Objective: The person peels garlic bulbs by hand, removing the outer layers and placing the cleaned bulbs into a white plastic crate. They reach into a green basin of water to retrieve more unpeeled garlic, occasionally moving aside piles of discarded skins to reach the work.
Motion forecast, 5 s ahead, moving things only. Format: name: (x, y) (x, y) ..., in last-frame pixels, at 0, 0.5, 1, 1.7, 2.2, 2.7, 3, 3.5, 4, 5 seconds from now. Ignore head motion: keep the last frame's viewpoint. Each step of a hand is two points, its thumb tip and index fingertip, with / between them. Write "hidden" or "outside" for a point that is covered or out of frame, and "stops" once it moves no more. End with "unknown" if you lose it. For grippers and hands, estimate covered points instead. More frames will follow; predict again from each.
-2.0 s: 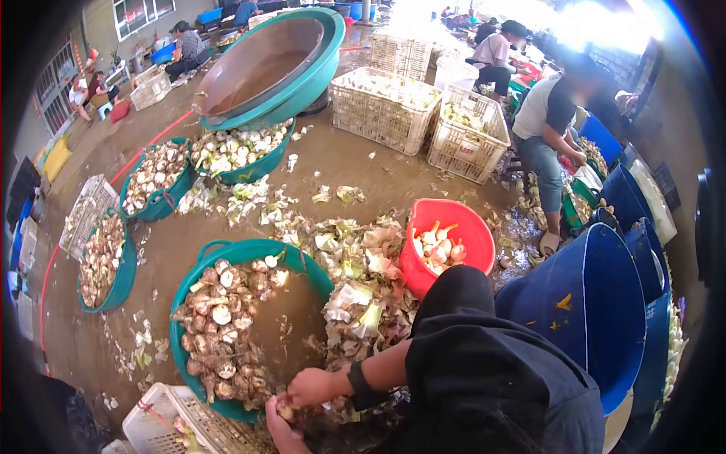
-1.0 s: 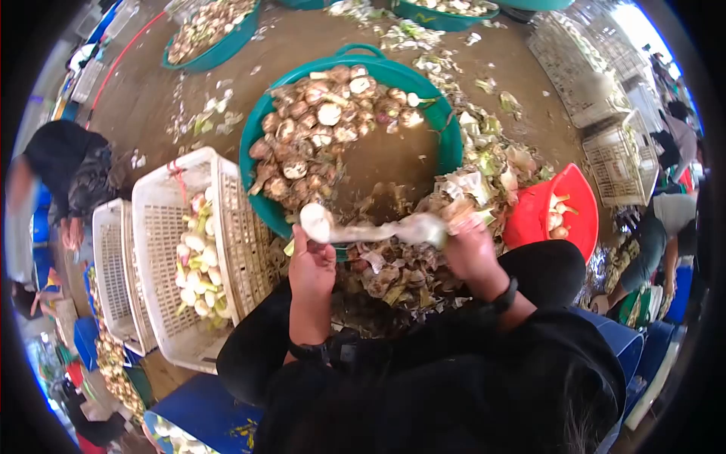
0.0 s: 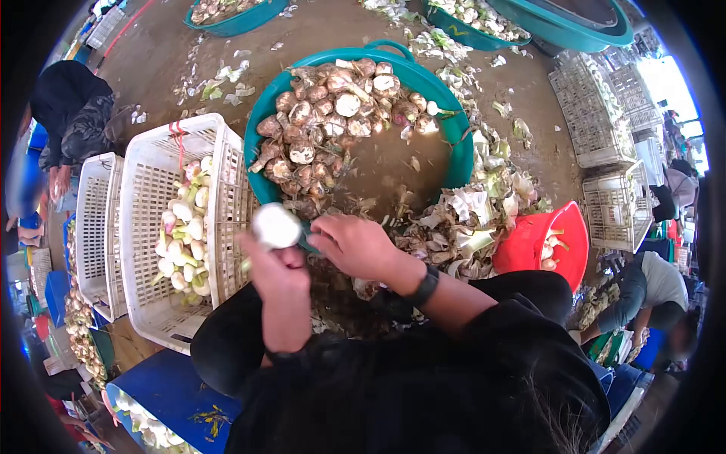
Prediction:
garlic bulb: hidden hidden hidden (335, 216) (336, 218) (338, 220) (345, 226) (349, 226) (354, 225) (349, 218)
left hand: (238, 229)/(267, 227) (254, 209)/(261, 212) (306, 201)/(309, 207) (352, 221)/(330, 198) (324, 216)/(334, 193) (346, 211)/(339, 199) (356, 225)/(346, 203) (358, 223)/(352, 202) (363, 226)/(352, 205) (341, 216)/(339, 201)
right hand: (325, 229)/(326, 225) (295, 181)/(301, 173) (370, 225)/(365, 218) (361, 215)/(359, 213) (360, 223)/(363, 214) (352, 219)/(355, 219) (366, 223)/(365, 215) (367, 227)/(368, 215) (379, 217)/(377, 238) (364, 233)/(373, 223)

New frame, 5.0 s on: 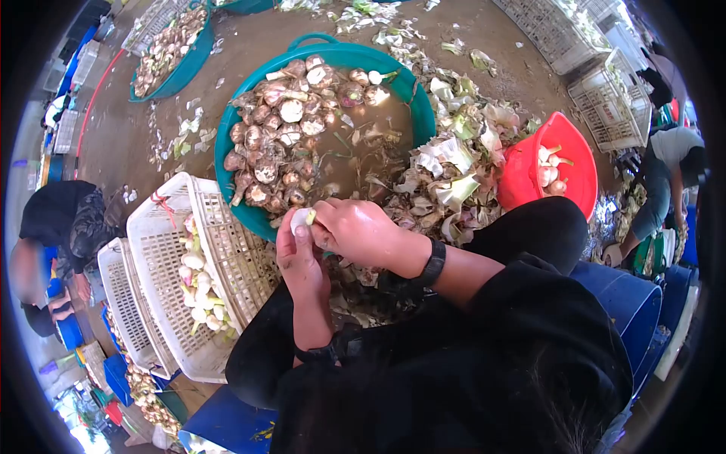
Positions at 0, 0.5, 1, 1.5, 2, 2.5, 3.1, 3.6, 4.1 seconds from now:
garlic bulb: (302, 221) (298, 225) (296, 222) (316, 214) hidden hidden hidden hidden hidden
purple-tinged garlic bulb: hidden hidden hidden hidden hidden hidden hidden (299, 221) (316, 221)
left hand: (294, 222)/(293, 208) (284, 230)/(284, 209) (284, 229)/(275, 209) (306, 224)/(299, 203) (305, 212)/(301, 204) (317, 206)/(313, 200) (316, 206)/(311, 202) (297, 210)/(292, 201) (302, 217)/(305, 199)
right hand: (316, 231)/(324, 217) (339, 222)/(355, 223) (319, 219)/(328, 219) (338, 181)/(331, 199) (363, 82)/(369, 64) (415, 103)/(414, 97) (377, 168)/(383, 164) (323, 225)/(331, 221) (329, 210)/(329, 228)

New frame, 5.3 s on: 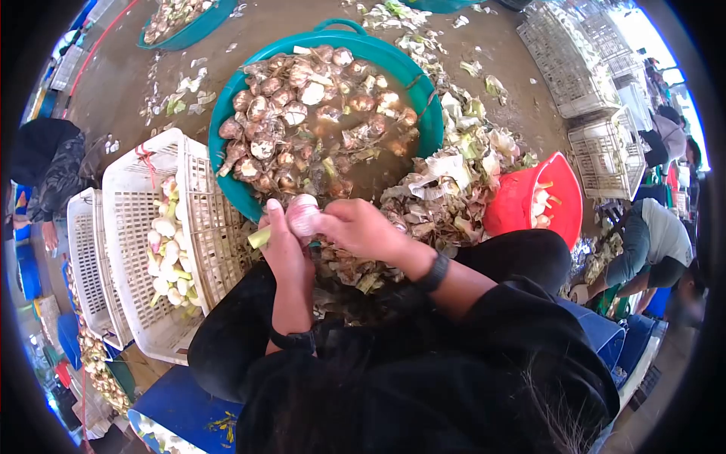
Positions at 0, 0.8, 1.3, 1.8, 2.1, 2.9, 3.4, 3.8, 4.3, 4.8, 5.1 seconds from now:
purple-tinged garlic bulb: (303, 216) (297, 220) (314, 183) (300, 216) (333, 170) hidden hidden hidden hidden hidden hidden
garlic bulb: hidden hidden hidden hidden hidden (328, 152) (307, 212) (348, 215) (273, 213) (275, 228) (285, 237)
left hand: (265, 203)/(280, 201) (266, 212)/(294, 212) (278, 215)/(294, 203) (305, 202)/(298, 195) (290, 200)/(316, 196) (292, 191)/(282, 190) (319, 224)/(306, 202) (336, 247)/(341, 219) (254, 214)/(277, 203) (242, 217)/(269, 207) (282, 223)/(296, 228)
right hand: (321, 221)/(336, 235) (343, 215)/(355, 217) (322, 201)/(323, 180) (326, 224)/(333, 224) (342, 214)/(335, 220) (317, 163)/(319, 141) (340, 225)/(327, 214) (350, 210)/(343, 216) (410, 247)/(398, 245) (368, 277)/(362, 241) (310, 253)/(321, 247)

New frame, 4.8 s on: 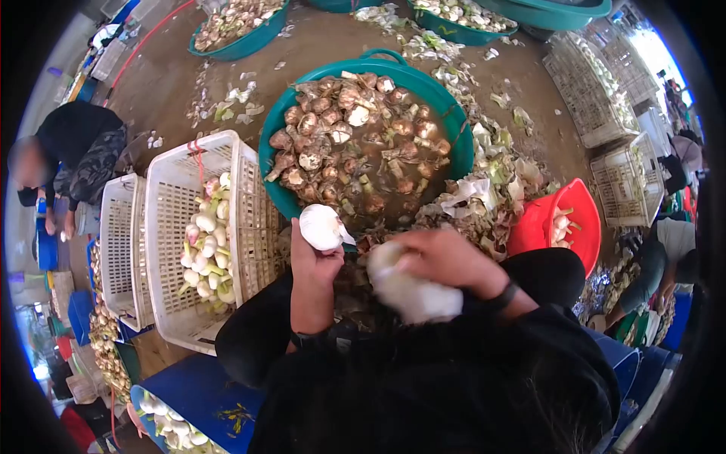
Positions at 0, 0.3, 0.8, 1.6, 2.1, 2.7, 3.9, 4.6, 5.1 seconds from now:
garlic bulb: hidden hidden hidden (344, 216) (365, 236) (365, 247) (354, 237) hidden hidden
left hand: (292, 214)/(318, 208) (330, 221)/(343, 225) (297, 226)/(314, 219) (333, 197)/(335, 194) (354, 215)/(366, 214) (364, 225)/(370, 208) (326, 207)/(329, 214) (261, 227)/(279, 224) (341, 209)/(340, 211)
right hand: (406, 266)/(402, 236) (356, 244)/(366, 241) (364, 194)/(366, 213) (361, 207)/(365, 206) (378, 227)/(376, 231) (385, 231)/(385, 253) (366, 223)/(363, 216) (391, 185)/(394, 185) (350, 210)/(353, 211)

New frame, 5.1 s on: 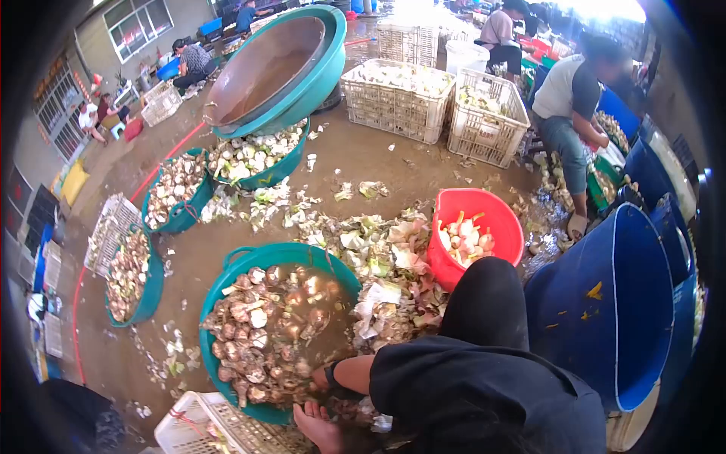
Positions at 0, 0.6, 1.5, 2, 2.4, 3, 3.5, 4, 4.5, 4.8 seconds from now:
garlic bulb: hidden (291, 403) (305, 401) (310, 403) (316, 400) (322, 383) (308, 418) (298, 424) hidden hidden
left hand: (294, 401)/(299, 397) (284, 399)/(278, 393) (295, 401)/(293, 388) (293, 405)/(298, 385) (299, 404)/(302, 383) (334, 399)/(326, 388) (286, 413)/(296, 396) (269, 425)/(284, 422) (275, 413)/(285, 403) (293, 395)/(297, 384)
right hand: (308, 387)/(311, 385) (356, 385)/(351, 381) (324, 404)/(331, 399) (325, 398)/(334, 397) (325, 392)/(336, 401) (325, 374)/(322, 381) (373, 314)/(357, 320) outside/(348, 447) (334, 347)/(334, 342) (306, 381)/(303, 374)

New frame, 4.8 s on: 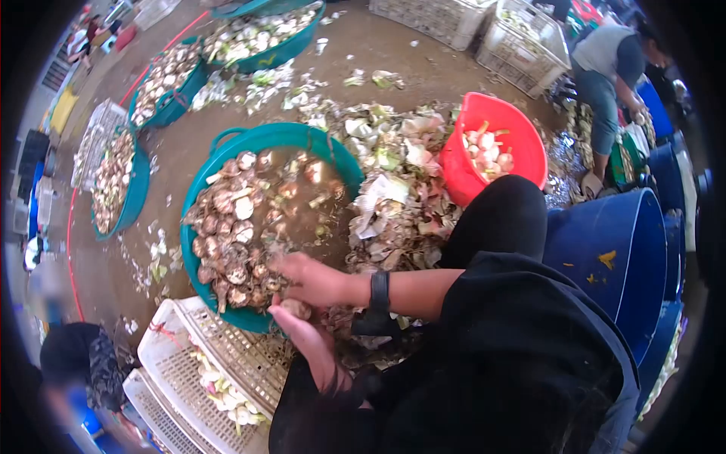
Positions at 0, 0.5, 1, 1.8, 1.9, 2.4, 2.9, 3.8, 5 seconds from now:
garlic bulb: (295, 308) (312, 318) (315, 302) (290, 331) (284, 333) (219, 417) hidden hidden hidden
garlic bulb: hidden hidden hidden hidden hidden hidden (292, 301) (311, 311) (289, 313)
left hand: (275, 304)/(281, 289) (309, 304)/(308, 294) (325, 311)/(309, 290) (256, 328)/(268, 310) (254, 333)/(268, 315) (227, 404)/(222, 370) (273, 296)/(283, 289) (326, 313)/(297, 289) (284, 320)/(280, 321)
right hand: (291, 287)/(288, 278) (325, 310)/(331, 309) (314, 282)/(321, 293) (312, 329)/(320, 316) (301, 346)/(310, 338) (306, 241)/(312, 243) (311, 304)/(313, 299) (312, 284)/(318, 293) (326, 249)/(340, 255)

